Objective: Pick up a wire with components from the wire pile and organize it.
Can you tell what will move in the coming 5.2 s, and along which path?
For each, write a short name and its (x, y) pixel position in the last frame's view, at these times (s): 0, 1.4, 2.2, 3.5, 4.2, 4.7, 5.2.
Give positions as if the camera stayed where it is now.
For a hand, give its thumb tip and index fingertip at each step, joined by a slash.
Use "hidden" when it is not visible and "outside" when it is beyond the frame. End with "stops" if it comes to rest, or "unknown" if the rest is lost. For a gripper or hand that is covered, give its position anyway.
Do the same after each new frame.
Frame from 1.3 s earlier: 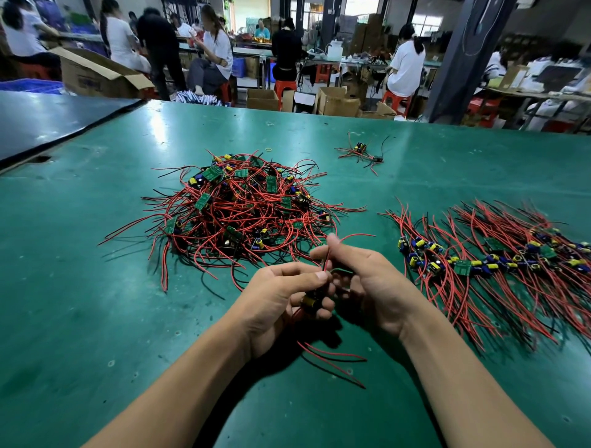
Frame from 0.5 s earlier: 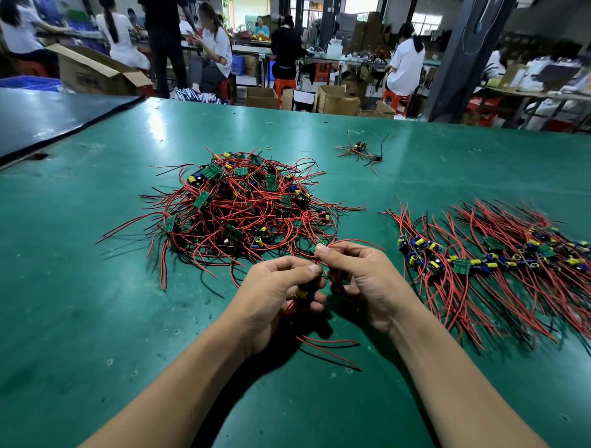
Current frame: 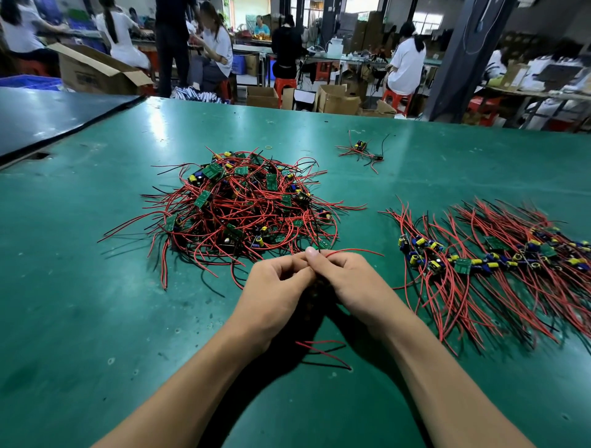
small circuit board with red and black wires: (310, 294) (290, 294) (294, 296) (288, 294) (294, 299) (298, 288) (281, 260)
left hand: (319, 268)/(321, 285) (323, 266)/(330, 275) (326, 265)/(334, 277) (319, 265)/(327, 277) (322, 269)/(335, 281) (305, 248)/(318, 251) (277, 226)/(292, 231)
right hand: (303, 252)/(290, 270) (320, 244)/(311, 250) (351, 221)/(352, 236) (323, 242)/(309, 249) (359, 221)/(338, 243) (320, 249)/(301, 267) (323, 275)/(317, 277)

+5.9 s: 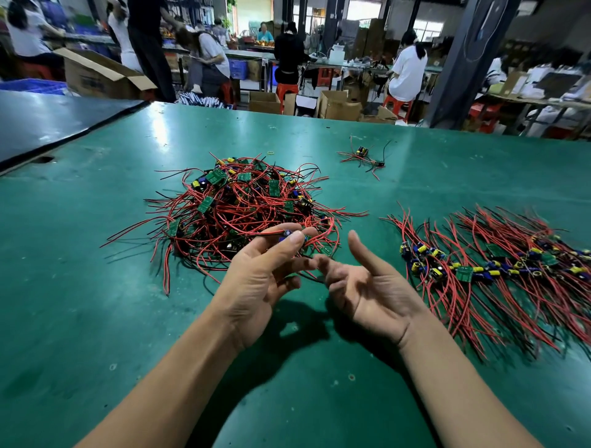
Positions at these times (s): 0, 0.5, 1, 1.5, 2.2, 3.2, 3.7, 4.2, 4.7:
small circuit board with red and black wires: (288, 237) (293, 242) (332, 247) (348, 299) (329, 305) (318, 309) (315, 311) stops
left hand: (305, 241)/(303, 230) (310, 244)/(314, 234) (333, 284)/(318, 304) (343, 279)/(332, 290) (332, 288)/(338, 294) (325, 290)/(333, 299) (326, 281)/(334, 296) (322, 281)/(316, 299) (330, 285)/(331, 301)
right hand: (343, 243)/(310, 253) (315, 245)/(298, 229) (363, 222)/(349, 231) (341, 245)/(339, 266) (314, 258)/(308, 272) (322, 250)/(311, 266) (320, 248)/(304, 270) (314, 255)/(306, 277) (346, 235)/(331, 250)

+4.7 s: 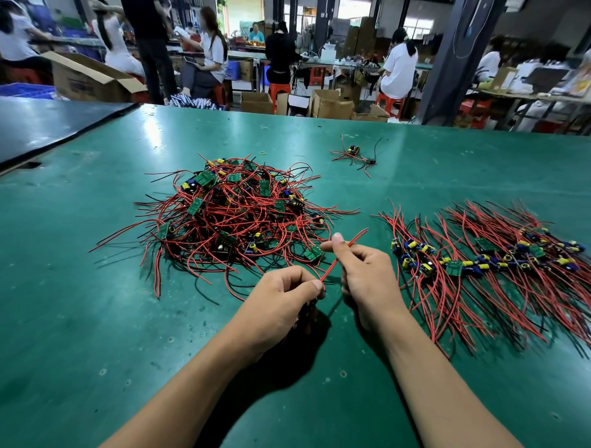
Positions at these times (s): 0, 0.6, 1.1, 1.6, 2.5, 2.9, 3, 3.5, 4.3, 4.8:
small circuit board with red and black wires: (307, 312) (306, 315) (302, 308) (289, 297) (295, 301) (303, 305) (303, 305) (302, 305) (312, 261) (387, 254)
left hand: (321, 283)/(322, 299) (322, 290)/(321, 305) (317, 283)/(323, 297) (308, 271)/(316, 277) (318, 277)/(320, 292) (323, 284)/(323, 300) (323, 285)/(324, 299) (318, 275)/(323, 294) (268, 229)/(304, 239) (284, 242)/(313, 259)
right hand: (336, 233)/(322, 249) (358, 231)/(364, 255) (345, 226)/(323, 248) (303, 258)/(287, 265) (359, 227)/(336, 246) (359, 235)/(373, 260) (360, 233)/(369, 259) (373, 218)/(346, 244) (305, 264)/(317, 236) (362, 242)/(366, 227)

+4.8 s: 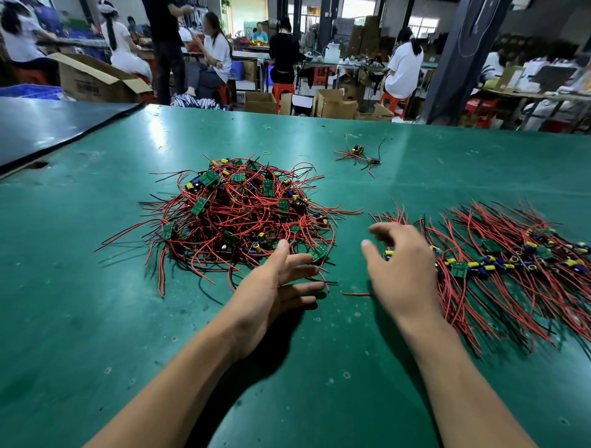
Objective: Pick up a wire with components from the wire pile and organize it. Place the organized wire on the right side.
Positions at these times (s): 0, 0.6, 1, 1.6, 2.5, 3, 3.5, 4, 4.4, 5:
small circuit board with red and black wires: (319, 253) (322, 261) (356, 232) (315, 268) (317, 274) (303, 300) (298, 299) (301, 309) (300, 314) (306, 317)
left hand: (287, 242)/(316, 259) (289, 249)/(311, 268) (299, 258)/(313, 273) (313, 255)/(322, 273) (321, 285)/(319, 278) (318, 282)/(329, 287) (315, 278)/(322, 290) (322, 279)/(330, 292) (320, 285)/(325, 295) (326, 289)/(328, 305)
right hand: (366, 243)/(370, 228) (316, 272)/(316, 252) (367, 223)/(353, 228) (314, 251)/(309, 260) (313, 257)/(324, 252) (305, 268)/(324, 266) (310, 247)/(294, 264) (320, 237)/(297, 267) (298, 257)/(301, 289) (328, 243)/(315, 261)

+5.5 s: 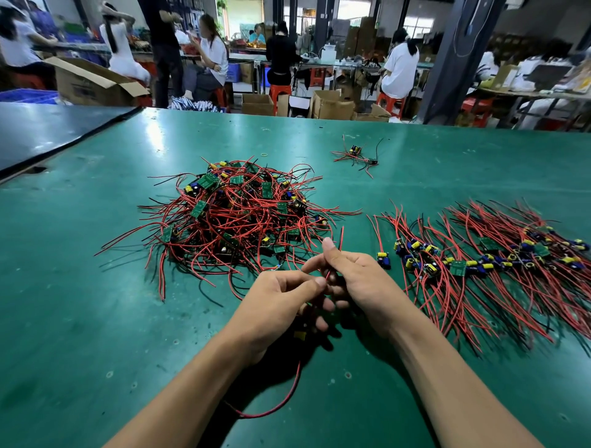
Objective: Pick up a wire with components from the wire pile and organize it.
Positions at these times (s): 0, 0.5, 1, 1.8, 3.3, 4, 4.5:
small circuit board with red and black wires: (301, 332) (292, 338) (296, 339) (296, 337) (296, 244) (308, 258) (327, 291)
left hand: (325, 280)/(333, 296) (321, 281)/(326, 296) (323, 280)/(329, 293) (323, 282)/(327, 298) (273, 230)/(273, 229) (304, 246)/(311, 254) (323, 281)/(313, 277)
right hand: (320, 237)/(302, 268) (316, 249)/(305, 272) (375, 222)/(353, 241) (330, 241)/(320, 260) (305, 242)/(305, 267) (317, 241)/(310, 263) (311, 257)/(299, 268)

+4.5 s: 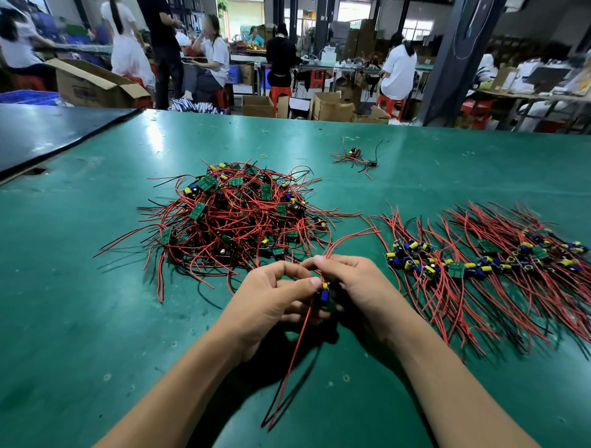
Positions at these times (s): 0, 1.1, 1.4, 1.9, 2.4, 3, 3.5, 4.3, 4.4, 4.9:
small circuit board with red and black wires: (325, 294) (317, 315) (320, 325) (320, 333) (305, 314) (310, 323) (314, 328) (306, 316) stops
left hand: (321, 284)/(311, 279) (321, 294)/(327, 300) (327, 301)/(329, 307) (326, 311)/(330, 314) (314, 281)/(324, 294) (327, 295)/(329, 309) (328, 299)/(330, 313) (322, 285)/(324, 300) (323, 284)/(325, 299) (326, 290)/(329, 305)
right hand: (310, 260)/(298, 271) (307, 255)/(298, 286) (339, 240)/(320, 267) (347, 234)/(340, 271) (304, 260)/(287, 281) (355, 231)/(332, 251) (360, 238)/(366, 257) (333, 240)/(315, 269) (339, 237)/(325, 266) (359, 229)/(353, 258)

